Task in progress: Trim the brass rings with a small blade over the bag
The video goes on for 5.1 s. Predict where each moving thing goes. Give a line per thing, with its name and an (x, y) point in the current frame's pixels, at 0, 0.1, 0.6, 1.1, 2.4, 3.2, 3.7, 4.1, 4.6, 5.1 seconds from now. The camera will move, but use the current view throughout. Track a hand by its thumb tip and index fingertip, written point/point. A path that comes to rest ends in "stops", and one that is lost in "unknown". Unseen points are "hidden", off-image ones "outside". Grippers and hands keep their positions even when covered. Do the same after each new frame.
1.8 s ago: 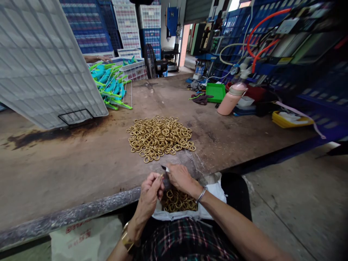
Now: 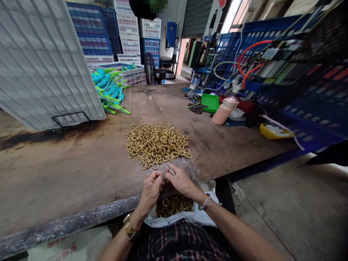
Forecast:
small blade with white handle: (171, 170) (171, 170) (173, 170) (167, 178) (167, 166) (170, 169) (163, 178) (165, 168) (160, 160) (175, 161)
left hand: (165, 175)/(165, 179) (164, 174)/(165, 179) (164, 174)/(164, 179) (163, 176)/(163, 183) (160, 178)/(163, 174) (161, 176)/(161, 179) (159, 175)/(159, 179) (162, 180)/(162, 185) (152, 176)/(153, 179) (159, 171)/(158, 174)
right hand: (165, 172)/(167, 176) (166, 172)/(167, 176) (169, 170)/(166, 174) (171, 178)/(167, 175) (161, 172)/(162, 174) (164, 170)/(165, 177) (166, 179)/(163, 179) (170, 172)/(166, 172) (162, 161)/(160, 159) (170, 161)/(169, 164)

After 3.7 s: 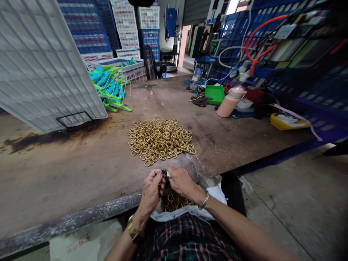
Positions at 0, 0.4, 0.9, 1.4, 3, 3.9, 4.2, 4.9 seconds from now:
small blade with white handle: (167, 174) (168, 164) (163, 157) (178, 157) (170, 165) (171, 162) (166, 170) (172, 162)
right hand: (170, 175)/(166, 175) (173, 168)/(170, 168) (165, 157)/(163, 156) (173, 157)/(172, 160) (167, 165)/(165, 167) (165, 164)/(165, 169) (167, 171)/(164, 171) (168, 164)/(165, 168)

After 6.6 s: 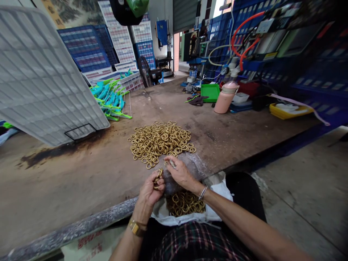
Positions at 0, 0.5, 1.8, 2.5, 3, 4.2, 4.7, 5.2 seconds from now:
small blade with white handle: (172, 163) (171, 166) (172, 164) (170, 165) (168, 165) (169, 173) (172, 165) (169, 163)
handful of brass rings: (157, 181) (159, 182) (160, 182) (160, 182) (160, 183) (160, 185) (171, 215) hidden
left hand: (161, 172)/(158, 173) (164, 172)/(161, 172) (165, 173)/(162, 173) (163, 169)/(162, 172) (163, 171)/(162, 173) (165, 173)/(162, 177) (174, 201)/(175, 205) (175, 197)/(173, 197)
right hand: (168, 165)/(163, 162) (165, 167)/(164, 171) (166, 166)/(168, 173) (164, 166)/(165, 169) (162, 166)/(162, 170) (175, 172)/(170, 172) (173, 167)/(170, 162) (171, 166)/(170, 161)

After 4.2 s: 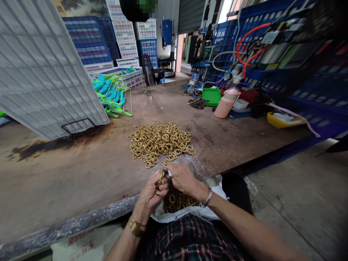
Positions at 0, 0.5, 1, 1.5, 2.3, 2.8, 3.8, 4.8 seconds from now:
small blade with white handle: (168, 173) (171, 165) (168, 164) (176, 161) (169, 176) (172, 170) (167, 178) (166, 177)
handful of brass rings: (159, 185) (167, 215) hidden hidden hidden hidden hidden hidden
left hand: (165, 173)/(162, 177) (171, 201)/(172, 206) (172, 197)/(170, 197) (173, 202)/(171, 201) (166, 174)/(164, 177) stops
right hand: (174, 173)/(169, 172) (172, 168)/(169, 162) (170, 166)/(169, 162) (174, 162)/(171, 160) (173, 177)/(166, 175) (168, 172)/(167, 173) (172, 180)/(167, 177) (171, 178)/(167, 176)

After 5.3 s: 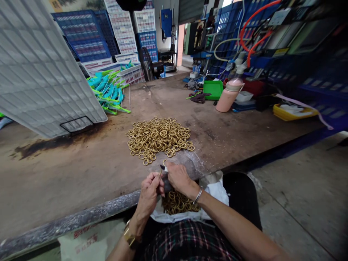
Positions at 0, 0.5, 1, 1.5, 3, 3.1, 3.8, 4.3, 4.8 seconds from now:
small blade with white handle: (164, 168) (165, 161) (171, 159) (165, 168) (159, 160) (154, 160) (161, 162) stops
handful of brass rings: hidden hidden (155, 185) hidden (149, 187) (146, 187) hidden hidden hidden
left hand: (161, 175)/(162, 179) (154, 175)/(155, 178) (156, 169)/(157, 170) (160, 173)/(162, 176) (151, 171)/(153, 177) (148, 172)/(150, 176) (149, 166)/(149, 164) (152, 167)/(154, 169) (153, 168)/(155, 173)
right hand: (171, 170)/(167, 167) (166, 164)/(167, 159) (166, 161)/(166, 163) (160, 168)/(160, 170) (159, 162)/(157, 159) (154, 162)/(154, 157) (155, 162)/(155, 166) (154, 162)/(157, 169) (156, 166)/(157, 169)

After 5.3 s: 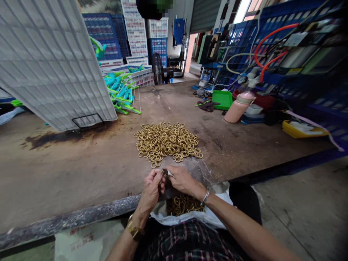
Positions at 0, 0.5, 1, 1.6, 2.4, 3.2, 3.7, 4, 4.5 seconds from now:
small blade with white handle: (169, 173) (166, 175) (168, 164) (161, 162) (178, 164) (172, 175) (172, 166) (162, 161) (176, 164)
left hand: (163, 171)/(162, 176) (162, 172)/(162, 176) (162, 175)/(162, 180) (153, 174)/(154, 175) (171, 176)/(171, 175) (169, 171)/(169, 177) (171, 176)/(171, 184) (160, 173)/(160, 178) (156, 174)/(156, 175)
right hand: (169, 174)/(166, 176) (170, 177)/(166, 177) (172, 168)/(169, 168) (163, 162)/(160, 161) (171, 168)/(172, 170) (175, 176)/(172, 177) (176, 168)/(173, 169) (164, 162)/(162, 159) (173, 166)/(170, 164)

